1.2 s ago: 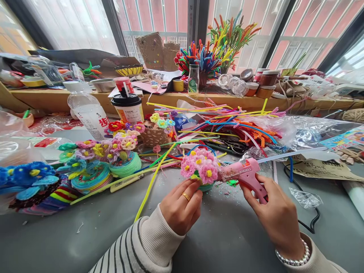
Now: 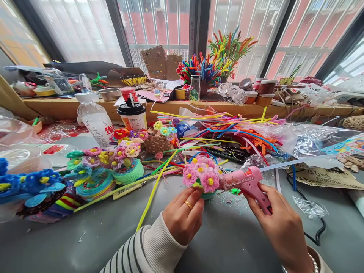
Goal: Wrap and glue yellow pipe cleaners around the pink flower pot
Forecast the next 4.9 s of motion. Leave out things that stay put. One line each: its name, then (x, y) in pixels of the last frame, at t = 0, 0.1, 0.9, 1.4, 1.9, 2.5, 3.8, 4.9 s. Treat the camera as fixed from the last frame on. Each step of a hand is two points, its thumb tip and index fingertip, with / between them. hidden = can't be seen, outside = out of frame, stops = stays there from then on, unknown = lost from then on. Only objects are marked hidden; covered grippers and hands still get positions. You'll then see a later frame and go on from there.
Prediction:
long translucent glue stick: (288, 163) (289, 163) (290, 164) (291, 164) (296, 164) (300, 163) (300, 162) (302, 164)

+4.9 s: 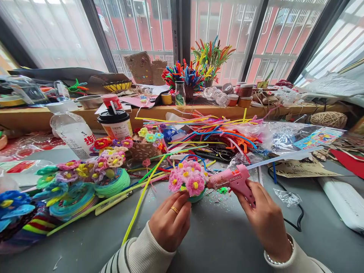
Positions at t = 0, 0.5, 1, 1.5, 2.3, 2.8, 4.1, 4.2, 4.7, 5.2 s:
pink hot glue gun: (237, 178) (247, 178) (250, 178) (231, 163) (236, 165) (238, 164) (236, 168) stops
long translucent glue stick: (275, 159) (306, 161) (327, 223) (239, 196) (244, 204) (233, 208) (237, 230) (236, 233) (229, 234) (238, 234)
left hand: (186, 208)/(193, 206) (185, 210)/(192, 206) (242, 262)/(252, 252) (244, 200)/(248, 211) (250, 210)/(252, 221) (239, 201)/(248, 209) (243, 201)/(256, 219) (247, 204)/(257, 218) (242, 197)/(249, 203) (245, 196)/(257, 210)
right hand: (239, 194)/(244, 182) (241, 190)/(254, 181) (246, 184)/(248, 174) (235, 173)/(237, 160) (241, 177)/(242, 161) (240, 177)/(243, 162) (237, 181)/(238, 169) (236, 181)/(237, 169) (237, 180)/(239, 165) (237, 181)/(238, 166)

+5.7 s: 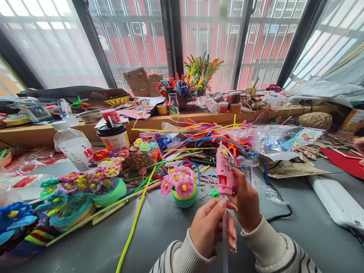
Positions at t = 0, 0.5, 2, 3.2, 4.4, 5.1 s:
pink hot glue gun: (224, 171) (226, 173) (221, 173) (234, 180) (225, 184) (227, 182)
long translucent glue stick: (225, 237) (224, 238) (230, 231) (263, 167) (258, 164) (261, 163)
left hand: (225, 199)/(235, 207) (224, 198)/(235, 214) (228, 200)/(241, 211) (189, 204)/(177, 183) stops
right hand: (228, 183)/(228, 170) (228, 184)/(229, 171) (225, 182)/(224, 168) (225, 195)/(237, 197) (224, 197)/(230, 199) (227, 195)/(232, 197)

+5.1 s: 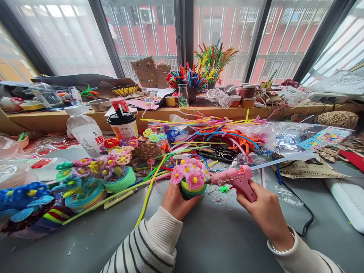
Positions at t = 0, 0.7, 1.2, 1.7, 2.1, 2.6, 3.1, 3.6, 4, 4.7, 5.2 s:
long translucent glue stick: (279, 161) (279, 160) (280, 160) (279, 159) (279, 159) (280, 158) (283, 158) (284, 159) stops

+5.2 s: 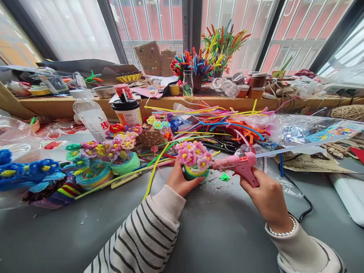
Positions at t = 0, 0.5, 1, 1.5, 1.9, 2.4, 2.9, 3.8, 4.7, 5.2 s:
pink flower pot: (195, 160) (195, 160) (195, 160) (194, 160) (195, 159) (195, 160) (194, 161) (186, 159) (184, 166) (184, 166)
pink hot glue gun: (243, 165) (243, 164) (241, 163) (241, 159) (234, 151) (233, 149) (235, 149) (260, 164) (258, 173) (262, 178)
long translucent glue stick: (291, 149) (292, 148) (292, 148) (301, 131) (273, 112) (272, 107) (278, 105) (304, 153) hidden hidden
yellow pipe cleaner: (153, 173) (153, 173) (153, 173) (153, 173) (153, 173) (153, 173) (153, 173) (153, 173) (155, 170) (177, 174)
left hand: (203, 178)/(190, 155) (203, 177)/(190, 155) (203, 178)/(190, 155) (203, 178)/(188, 153) (203, 179)/(188, 155) (203, 178)/(187, 155) (203, 178)/(187, 157) (193, 174)/(172, 152) (146, 190)/(141, 190) unknown
right hand: (243, 177)/(244, 178) (244, 175)/(244, 173) (244, 174)/(242, 170) (237, 172)/(244, 168) (234, 164)/(244, 160) (240, 160)/(245, 162) (242, 160)/(243, 160) (252, 174)/(266, 182) (254, 179)/(263, 177) (256, 181)/(260, 172)

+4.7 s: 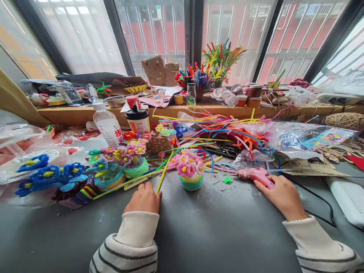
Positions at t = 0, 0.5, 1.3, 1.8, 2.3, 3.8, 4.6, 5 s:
yellow pipe cleaner: (164, 173) (184, 176) (253, 187) (261, 180) (256, 162) (260, 174) (262, 180) (261, 172)
right hand: (255, 182)/(264, 181) (256, 182)/(259, 174) (215, 214)/(213, 211) (224, 189)/(225, 195) (229, 176)/(229, 177) (220, 175)/(220, 174) (219, 177)/(218, 176) (219, 177)/(217, 175)

